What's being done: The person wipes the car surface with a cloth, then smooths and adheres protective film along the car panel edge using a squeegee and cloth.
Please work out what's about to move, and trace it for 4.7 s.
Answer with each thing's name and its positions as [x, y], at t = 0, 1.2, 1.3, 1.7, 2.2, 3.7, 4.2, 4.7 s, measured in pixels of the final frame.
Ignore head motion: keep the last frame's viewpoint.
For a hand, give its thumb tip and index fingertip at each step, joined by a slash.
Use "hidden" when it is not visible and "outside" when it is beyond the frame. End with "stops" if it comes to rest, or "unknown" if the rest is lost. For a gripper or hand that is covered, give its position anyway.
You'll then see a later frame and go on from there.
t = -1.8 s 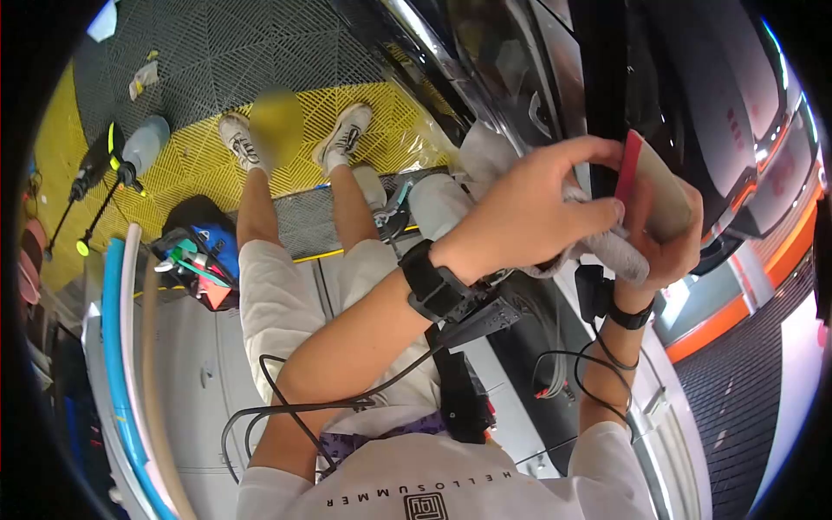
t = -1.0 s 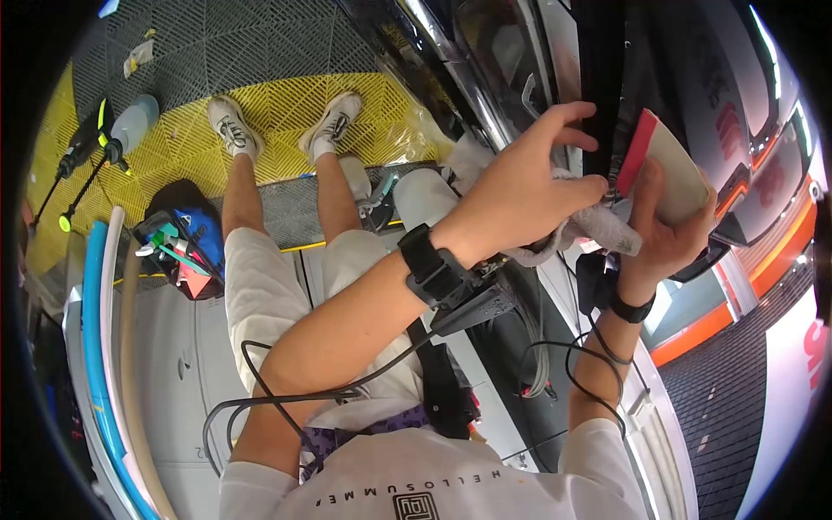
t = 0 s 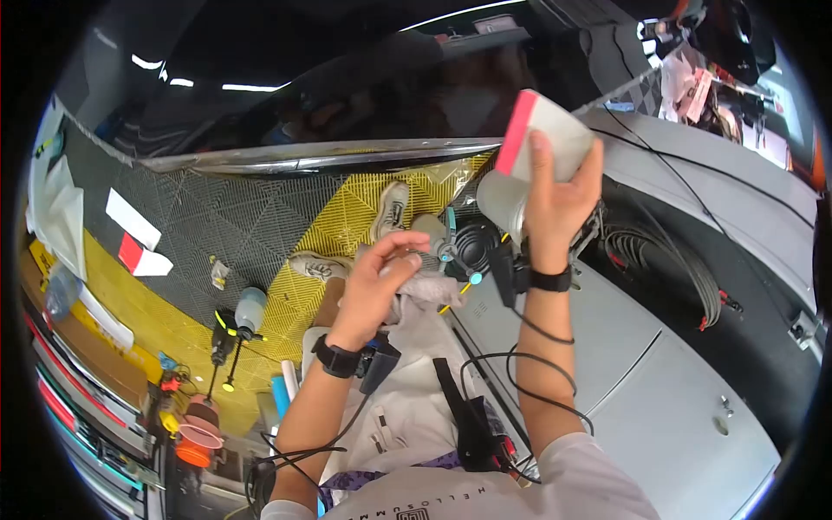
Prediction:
white squeegee with pink edge: [546, 138] [611, 101] [608, 103] [607, 105] [607, 105] [577, 130] [560, 141] [554, 145]
grey cloth: [426, 286] [605, 188] [606, 188] [599, 181] [600, 177] [445, 322] [440, 324] [456, 322]
left hand: [415, 263]/[426, 242] [594, 147]/[582, 115] [593, 146]/[581, 117] [584, 139]/[580, 116] [585, 134]/[588, 115] [451, 300]/[458, 271] [442, 301]/[449, 274] [458, 299]/[466, 270]
right hand: [533, 134]/[557, 132] [622, 106]/[616, 85] [622, 107]/[613, 88] [618, 112]/[608, 90] [618, 110]/[609, 89] [567, 130]/[578, 114] [551, 141]/[561, 128] [545, 145]/[564, 127]

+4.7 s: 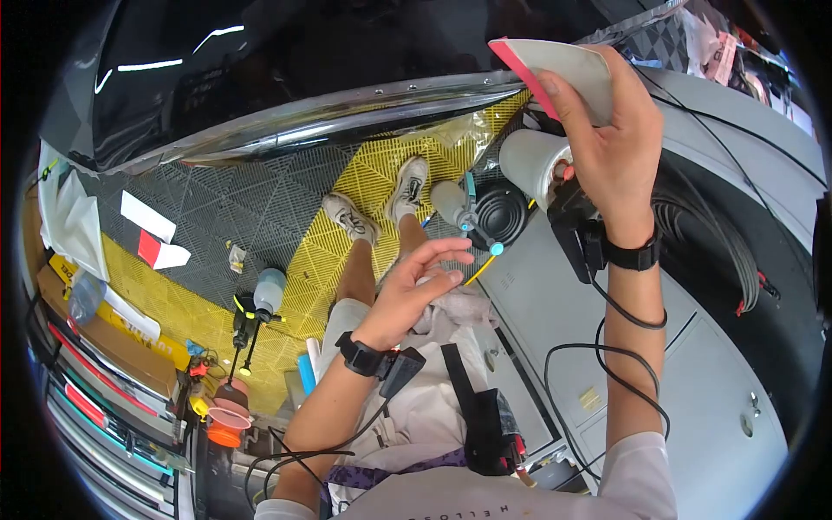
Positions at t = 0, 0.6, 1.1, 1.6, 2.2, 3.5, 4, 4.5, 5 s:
white squeegee with pink edge: [559, 77] [607, 66] [561, 74] [611, 90] [586, 76] [712, 10] [718, 5] hidden hidden
grey cloth: [455, 309] [445, 302] [501, 196] [518, 149] [500, 182] [654, 208] [704, 217] [753, 122] [746, 130]
left hand: [457, 281]/[467, 245] [443, 271]/[453, 242] [490, 142]/[493, 120] [501, 100]/[491, 82] [491, 137]/[489, 118] [651, 190]/[647, 181] [700, 203]/[701, 182] [764, 150]/[758, 136] [743, 132]/[738, 121]
right hand: [546, 77]/[569, 52] [596, 67]/[610, 50] [546, 81]/[561, 56] [593, 89]/[611, 67] [568, 80]/[591, 53] [708, 7]/[714, 13] [720, 5]/[721, 12] unknown

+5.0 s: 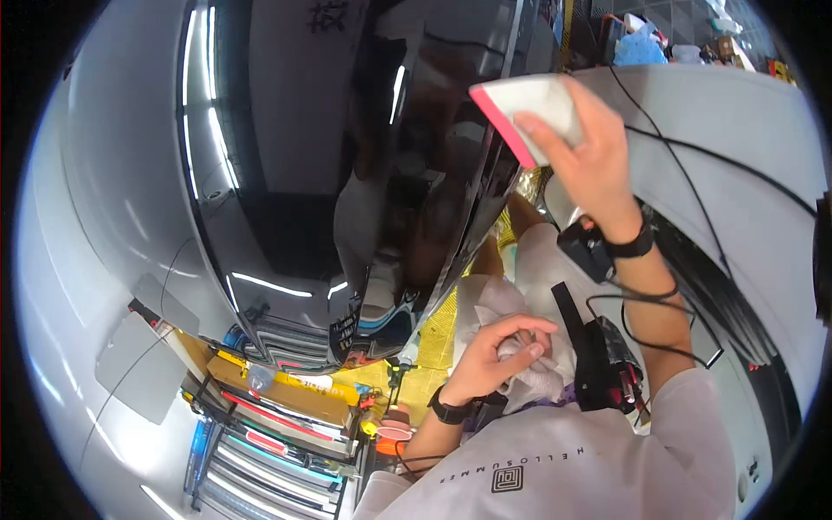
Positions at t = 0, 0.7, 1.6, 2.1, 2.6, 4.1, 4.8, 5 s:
white squeegee with pink edge: [528, 117] [528, 251] [502, 334] [500, 332] [493, 314] [510, 207] [487, 261] [476, 257]
grey cloth: [528, 361] [516, 371] [500, 359] [498, 356] [502, 352] [526, 299] [522, 329] [505, 345]
left hand: [538, 354]/[553, 331] [512, 340]/[510, 293] [486, 339]/[486, 329] [484, 336]/[484, 326] [480, 327]/[475, 309] [505, 275]/[478, 219] [490, 298]/[481, 265] [478, 325]/[478, 297]
right hand: [524, 119]/[545, 104] [520, 268]/[530, 235] [474, 211]/[469, 205] [471, 208]/[466, 203] [499, 332]/[490, 304] [512, 218]/[503, 198] [502, 286]/[473, 266] [488, 283]/[464, 258]

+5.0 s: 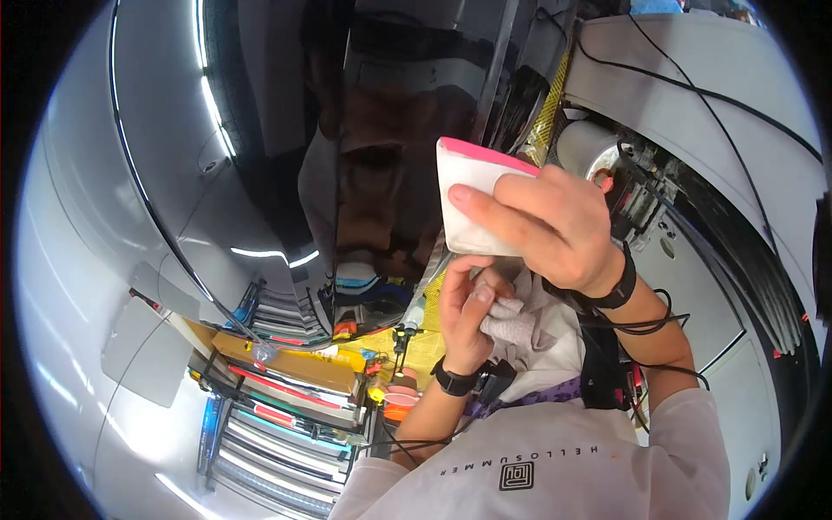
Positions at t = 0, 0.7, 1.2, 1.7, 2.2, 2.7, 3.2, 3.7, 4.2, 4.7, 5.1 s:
white squeegee with pink edge: [484, 195] [484, 172] [588, 98] [589, 92] [565, 94] [477, 123] [480, 151] [572, 85] [471, 197] [497, 129] [447, 173]
grey cloth: [523, 320] [533, 315] [557, 290] [567, 263] [564, 243] [556, 236] [548, 264] [542, 294] [513, 388] [519, 403] [473, 453]
left hand: [487, 293]/[487, 256] [513, 283]/[504, 228] [536, 260]/[515, 172] [534, 225]/[478, 132] [526, 212]/[461, 127] [534, 212]/[481, 130] [528, 240]/[509, 183] [533, 273]/[536, 223] [524, 374]/[539, 378] [528, 394]/[564, 390] [485, 443]/[510, 427]
right hand: [501, 236]/[466, 195] [505, 207]/[473, 164] [586, 108]/[588, 64] [591, 101]/[602, 63] [571, 101]/[579, 67] [516, 129]/[463, 96] [501, 181]/[463, 144] [592, 107]/[560, 63] [503, 210]/[458, 182] [540, 140]/[472, 99] [491, 182]/[428, 149]

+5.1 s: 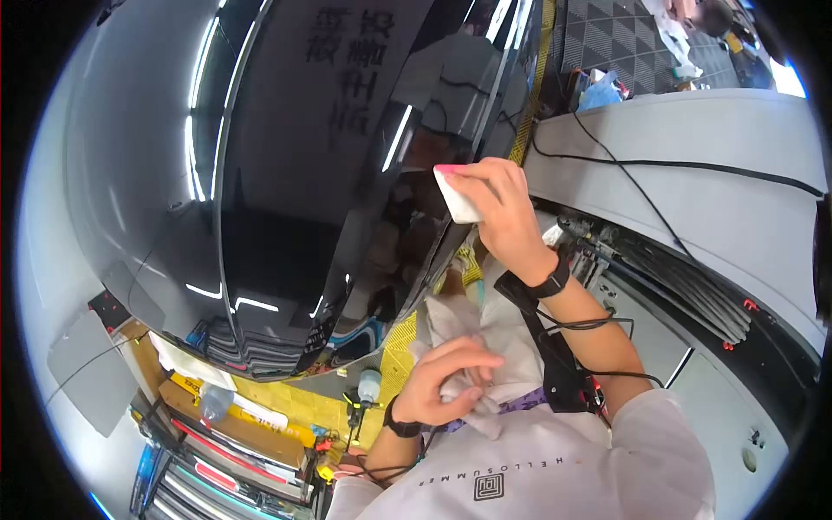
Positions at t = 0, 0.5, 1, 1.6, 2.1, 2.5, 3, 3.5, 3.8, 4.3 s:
white squeegee with pink edge: [458, 192] [520, 47] outside outside outside outside outside outside outside outside
grey cloth: [471, 395] [574, 316] [592, 323] [609, 207] [620, 154] [621, 155] [613, 153] [606, 159] [606, 151] [606, 149]
left hand: [479, 388]/[498, 359] [456, 309]/[489, 241] [531, 314]/[547, 294] [623, 250]/[614, 219] [623, 154]/[614, 161] [618, 138]/[618, 164] [610, 148]/[612, 158] [604, 158]/[604, 160] [604, 140]/[600, 162] [603, 135]/[601, 154]
right hand: [477, 202]/[453, 176] [535, 62]/[521, 31] outside outside outside outside outside outside outside outside

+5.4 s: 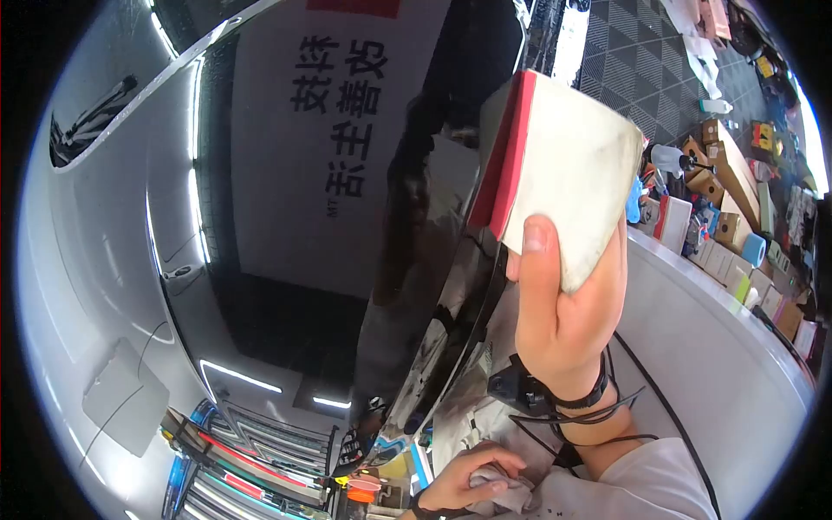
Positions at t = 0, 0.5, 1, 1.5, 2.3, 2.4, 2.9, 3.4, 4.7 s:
white squeegee with pink edge: [564, 174] [519, 221] [443, 78] [435, 8] outside outside outside [447, 11] [620, 24]
grey cloth: [502, 486] [500, 482] [487, 500] [562, 411] [756, 175] [753, 182] hidden [740, 282] hidden
left hand: [506, 485]/[519, 463] [504, 482]/[515, 463] [487, 513]/[500, 479] [643, 453]/[343, 103] [744, 213]/[410, 13] [715, 241]/outside [802, 306]/outside [694, 300]/[445, 26] outside/[483, 438]
right hand: [530, 227]/[542, 180] [534, 259]/[531, 198] [496, 147]/[455, 34] [500, 95]/outside [481, 58]/outside [483, 56]/outside [508, 43]/outside [513, 99]/outside [615, 58]/[622, 9]

